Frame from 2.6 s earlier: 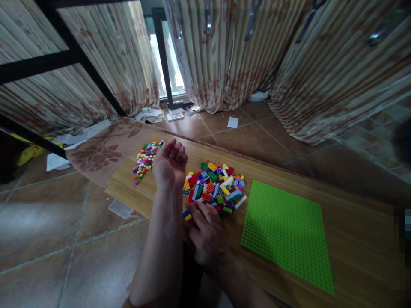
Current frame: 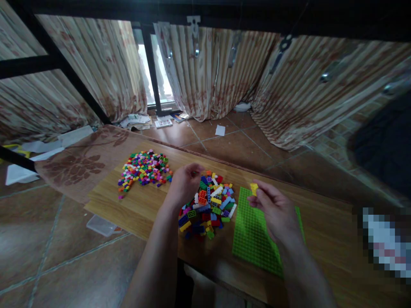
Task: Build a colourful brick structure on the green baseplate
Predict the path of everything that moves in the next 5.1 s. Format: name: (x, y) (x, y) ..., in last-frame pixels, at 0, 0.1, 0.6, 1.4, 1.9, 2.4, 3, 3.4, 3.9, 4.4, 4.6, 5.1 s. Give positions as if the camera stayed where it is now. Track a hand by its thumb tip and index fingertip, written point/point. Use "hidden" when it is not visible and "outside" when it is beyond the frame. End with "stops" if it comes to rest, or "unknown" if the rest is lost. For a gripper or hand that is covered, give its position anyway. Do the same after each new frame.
small yellow brick: (254, 188) (266, 197) (278, 207) (277, 216) (275, 218) stops
small dark green brick: hidden hidden (202, 184) (256, 211) (262, 213) (266, 216) stops
left hand: (201, 175)/(207, 170) (198, 184)/(210, 180) (198, 187)/(206, 183) (255, 214)/(259, 213) (261, 218)/(266, 215) (263, 217)/(269, 217) (259, 220)/(269, 211) (258, 218)/(269, 212) (260, 216)/(270, 217) (261, 216)/(270, 218) (260, 216)/(268, 218) (260, 216)/(266, 221)
right hand: (256, 189)/(254, 182) (268, 198)/(265, 191) (277, 208)/(274, 200) (278, 219)/(275, 209) (279, 223)/(274, 218) (276, 222)/(272, 216) (280, 221)/(276, 214) (282, 223)/(276, 216) (278, 221)/(274, 219) stops

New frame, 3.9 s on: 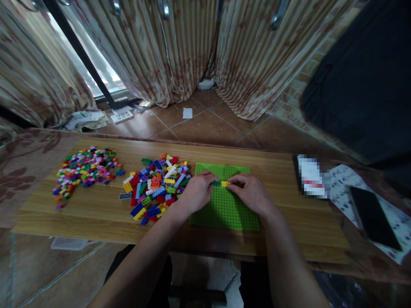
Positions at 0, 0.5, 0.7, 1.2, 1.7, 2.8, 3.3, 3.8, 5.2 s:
left hand: (212, 185)/(221, 184) (213, 185)/(221, 185) (213, 185)/(221, 185) (213, 185)/(219, 188) (213, 184)/(220, 187) (215, 183)/(221, 187) (214, 184)/(221, 188) (213, 183)/(220, 187) (204, 180)/(214, 173)
right hand: (229, 185)/(226, 185) (229, 185)/(226, 185) (229, 185)/(226, 186) (228, 185)/(225, 187) (228, 184)/(225, 186) (227, 184)/(224, 184) (226, 185)/(223, 185) (225, 184)/(222, 185) (216, 183)/(215, 181)

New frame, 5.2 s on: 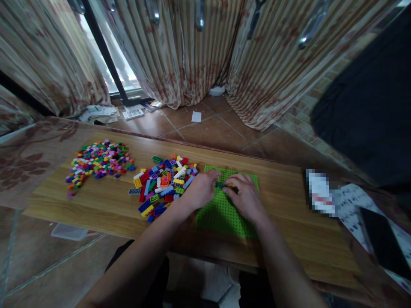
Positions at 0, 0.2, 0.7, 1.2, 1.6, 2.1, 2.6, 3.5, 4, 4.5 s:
small yellow brick: (230, 186) (234, 185) hidden hidden hidden hidden hidden (244, 185) hidden hidden
small dark green brick: (219, 185) (224, 184) (230, 186) (224, 185) (223, 185) (223, 185) (225, 186) (227, 185) (223, 188) (221, 188)
left hand: (212, 183)/(223, 178) (212, 183)/(222, 180) (212, 189)/(221, 184) (212, 189)/(221, 184) (213, 189)/(221, 183) (218, 185)/(223, 184) (221, 185)/(221, 189) (220, 187)/(223, 185) (215, 188)/(223, 184) (216, 188)/(223, 186)
right hand: (224, 188)/(223, 186) (229, 187)/(228, 186) (233, 188)/(234, 188) (229, 188)/(228, 188) (228, 188)/(227, 188) (228, 187)/(226, 187) (227, 186)/(225, 186) (240, 189)/(237, 182) (227, 191)/(223, 188) (225, 192)/(220, 189)

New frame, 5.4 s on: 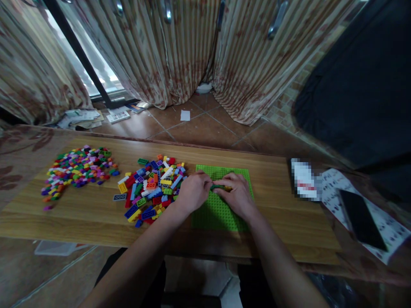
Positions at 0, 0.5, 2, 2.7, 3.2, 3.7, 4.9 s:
small yellow brick: hidden (230, 187) (222, 184) (222, 184) (222, 185) (222, 184) (230, 191)
right hand: (214, 190)/(212, 184) (231, 190)/(227, 185) (223, 186)/(221, 186) (223, 186)/(221, 185) (223, 187)/(221, 186) (224, 186)/(221, 185) (230, 196)/(227, 189)

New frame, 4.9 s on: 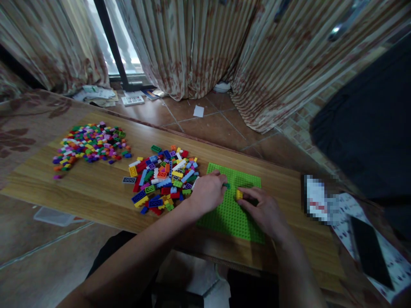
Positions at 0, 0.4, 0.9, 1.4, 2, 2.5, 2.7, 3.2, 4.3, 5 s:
small yellow brick: (239, 195) (238, 192) (236, 191) (235, 191) (237, 190) (219, 200) stops
small dark green brick: (227, 186) (227, 185) (228, 186) (226, 184) (227, 185) (220, 175) (220, 178) (219, 181) (220, 183) (229, 183)
left hand: (223, 187)/(224, 186) (224, 187)/(225, 185) (224, 186)/(224, 185) (223, 186)/(222, 184) (223, 185)/(223, 185) (215, 175)/(218, 175) (215, 179)/(218, 178) (214, 181)/(217, 181) (214, 182)/(216, 182) (224, 187)/(228, 185)
right hand: (239, 200)/(236, 192) (237, 198)/(235, 190) (236, 197)/(232, 189) (234, 196)/(233, 188) (236, 196)/(236, 185) (217, 207)/(216, 198) (216, 206)/(216, 197) (215, 201)/(215, 195) (215, 203)/(217, 195) (231, 189)/(230, 179)

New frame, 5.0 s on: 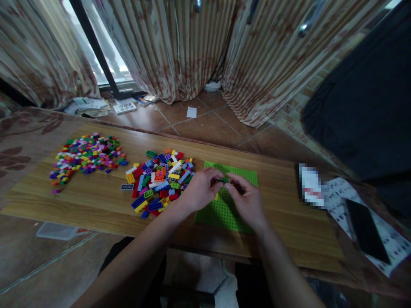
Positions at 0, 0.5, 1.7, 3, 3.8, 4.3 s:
small dark green brick: (225, 180) (230, 189) (226, 184) (230, 181) (220, 186) (221, 186)
left hand: (221, 184)/(224, 182) (216, 201)/(219, 191) (211, 198)/(217, 192) (211, 199)/(217, 193) (210, 191)/(215, 192) (209, 184)/(215, 186)
right hand: (227, 185)/(225, 176) (231, 191)/(228, 186) (228, 187)/(225, 182) (231, 185)/(230, 178) (226, 189)/(220, 185) (227, 189)/(219, 185)

